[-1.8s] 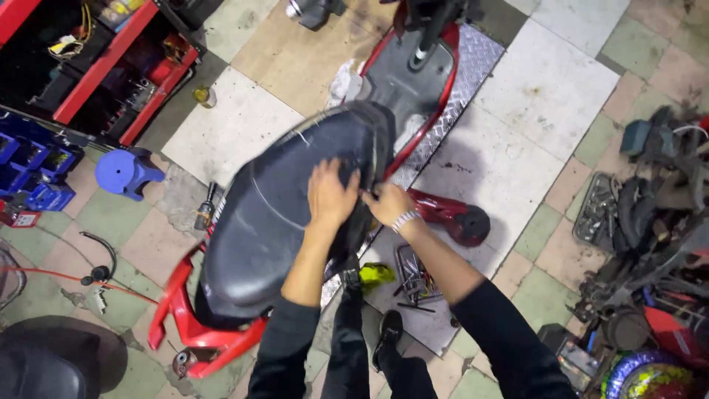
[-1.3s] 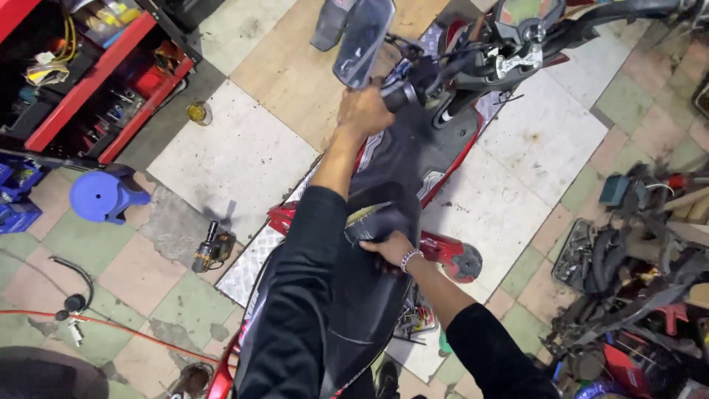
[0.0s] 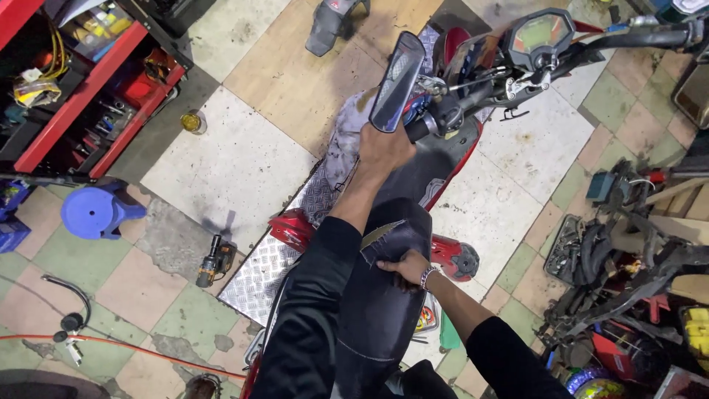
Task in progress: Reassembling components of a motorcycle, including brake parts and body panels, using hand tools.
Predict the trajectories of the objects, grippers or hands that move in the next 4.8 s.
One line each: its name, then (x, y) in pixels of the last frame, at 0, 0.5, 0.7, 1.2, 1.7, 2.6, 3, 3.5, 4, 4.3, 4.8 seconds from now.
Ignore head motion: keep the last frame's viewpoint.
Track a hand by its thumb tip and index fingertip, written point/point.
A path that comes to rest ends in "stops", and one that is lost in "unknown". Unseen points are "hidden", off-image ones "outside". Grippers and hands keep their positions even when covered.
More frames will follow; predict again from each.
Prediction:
long blue-handled screwdriver: hidden hidden hidden hidden hidden hidden hidden hidden hidden (414, 363) (359, 361)
scooter handlebar with mirror and speedometer: (530, 73) (523, 77) (524, 76) (523, 75) (523, 75) (530, 78) (537, 81) (531, 90) hidden hidden hidden
left hand: (412, 143)/(395, 126) (412, 143)/(394, 128) (416, 140)/(397, 132) (404, 92)/(402, 83) (419, 84)/(406, 65) (408, 145)/(399, 121) (410, 145)/(398, 129) (405, 140)/(393, 123) (434, 338)/(429, 336) outside (306, 337)/(280, 339)
right hand: (375, 266)/(398, 283) (376, 265)/(398, 283) (377, 264)/(396, 283) (376, 263)/(396, 281) (377, 265)/(397, 282) (378, 265)/(397, 283) (377, 263)/(399, 286) (377, 265)/(399, 286) (415, 297)/(407, 295) (400, 356)/(404, 356) (332, 389)/(332, 383)

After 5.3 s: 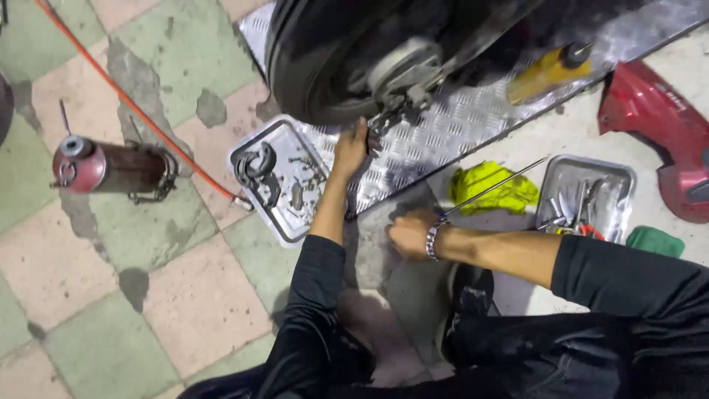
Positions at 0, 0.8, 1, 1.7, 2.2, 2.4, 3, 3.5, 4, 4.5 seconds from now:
long blue-handled screwdriver: (479, 194) (478, 197) (475, 194) (474, 196) (468, 197) (468, 200) (471, 200) (469, 198) (469, 197) (667, 284)
scooter rear wheel with black tyre: (371, 50) (371, 50) (371, 50) (371, 50) (355, 67) (359, 61) (359, 61) (378, 61) stops
left hand: (365, 117)/(373, 133) (374, 142)/(368, 139) (371, 133)/(369, 133) (381, 127)/(379, 121) (324, 120)/(286, 117) (369, 145)/(362, 145) (374, 144)/(371, 140) (439, 23)/outside (364, 157)/(358, 161) (438, 223)/(431, 218)
right hand: (395, 246)/(402, 243) (409, 248)/(416, 249) (410, 248)/(416, 250) (411, 251)/(415, 252) (407, 249)/(410, 255) (406, 258)/(413, 260) (411, 257)/(415, 258) (417, 247)/(416, 257) (402, 255)/(410, 254) (493, 257)/(501, 255)

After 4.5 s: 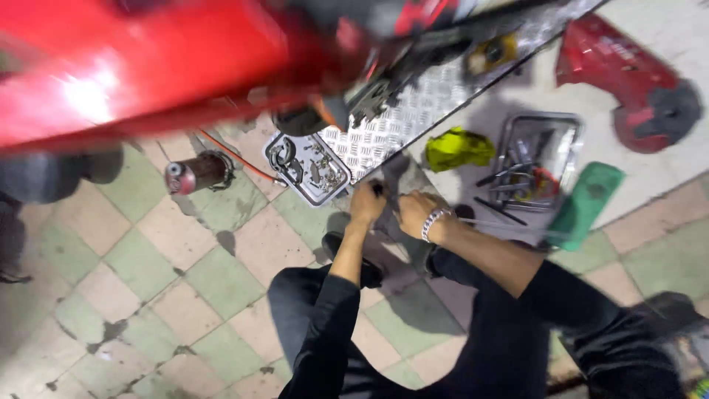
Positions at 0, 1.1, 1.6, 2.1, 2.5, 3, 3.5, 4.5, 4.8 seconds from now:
long blue-handled screwdriver: (487, 224) hidden hidden hidden outside (398, 293) (363, 171) (373, 167) (373, 167)

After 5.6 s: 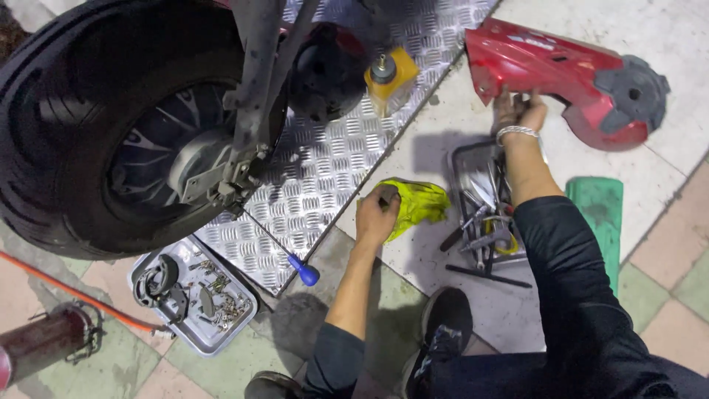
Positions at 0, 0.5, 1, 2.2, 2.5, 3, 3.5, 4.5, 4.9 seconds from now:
red swingarm cover with grey round end: (571, 82) (553, 73) (439, 173) (253, 263) stops
left hand: (398, 196)/(396, 189) (394, 209)/(395, 198) (320, 197)/(321, 186) outside unknown
right hand: (535, 86)/(525, 92) (581, 95)/(603, 116) (531, 172)/(563, 151) outside unknown

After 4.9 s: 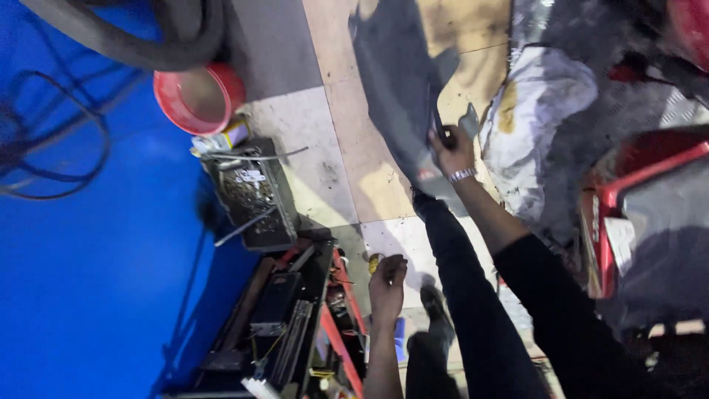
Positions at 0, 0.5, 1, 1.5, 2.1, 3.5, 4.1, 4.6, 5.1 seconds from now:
dark grey plastic rear fender: (401, 89) (477, 318) outside outside outside outside (674, 337) (619, 346) (601, 362)
left hand: (403, 265)/(402, 257) (423, 376)/(416, 353) outside outside outside outside outside outside outside
right hand: (426, 130)/(438, 129) outside outside outside outside outside outside outside outside

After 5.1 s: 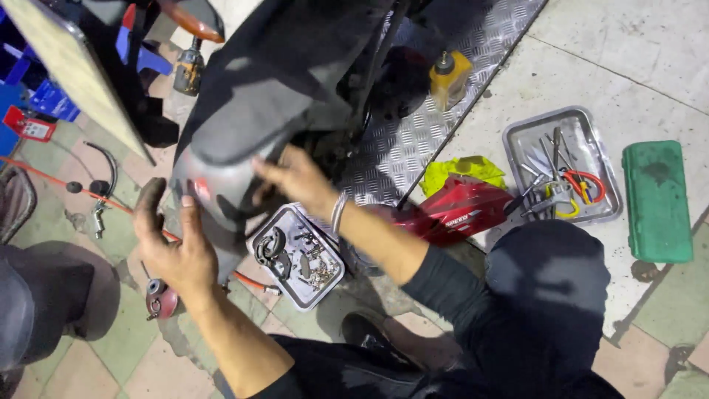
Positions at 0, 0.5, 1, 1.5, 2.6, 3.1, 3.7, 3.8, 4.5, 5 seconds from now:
long blue-handled screwdriver: hidden hidden hidden (335, 199) (376, 221) (356, 220) (440, 207) (435, 199) (440, 158) (427, 153)
red swingarm cover with grey round end: (443, 216) (443, 216) (431, 219) (420, 222) (484, 186) stops
dark grey plastic rear fender: (271, 105) (286, 87) (268, 164) (268, 164) (268, 164) (268, 164) (268, 164) (268, 164) (262, 113) (253, 106)
small metal screw: hidden hidden hidden hidden hidden (297, 208) (370, 167) (373, 152) (395, 96) (370, 95)
left hand: (184, 197)/(157, 184) (273, 186)/(265, 190) (335, 209)/(331, 181) (301, 288)/(302, 287) (312, 223)/(313, 221) (288, 208)/(298, 201) (361, 166)/(372, 161) (368, 152)/(379, 147) (362, 78)/(344, 72) (347, 80)/(337, 93)
right hand: (251, 162)/(249, 164) (263, 108)/(273, 107) (340, 150)/(356, 162) (365, 225)/(373, 208) (389, 234)/(392, 230) (382, 232)/(381, 228) (449, 208)/(451, 222) (445, 202)/(446, 217) (468, 195)/(457, 194) (454, 184)/(454, 193)

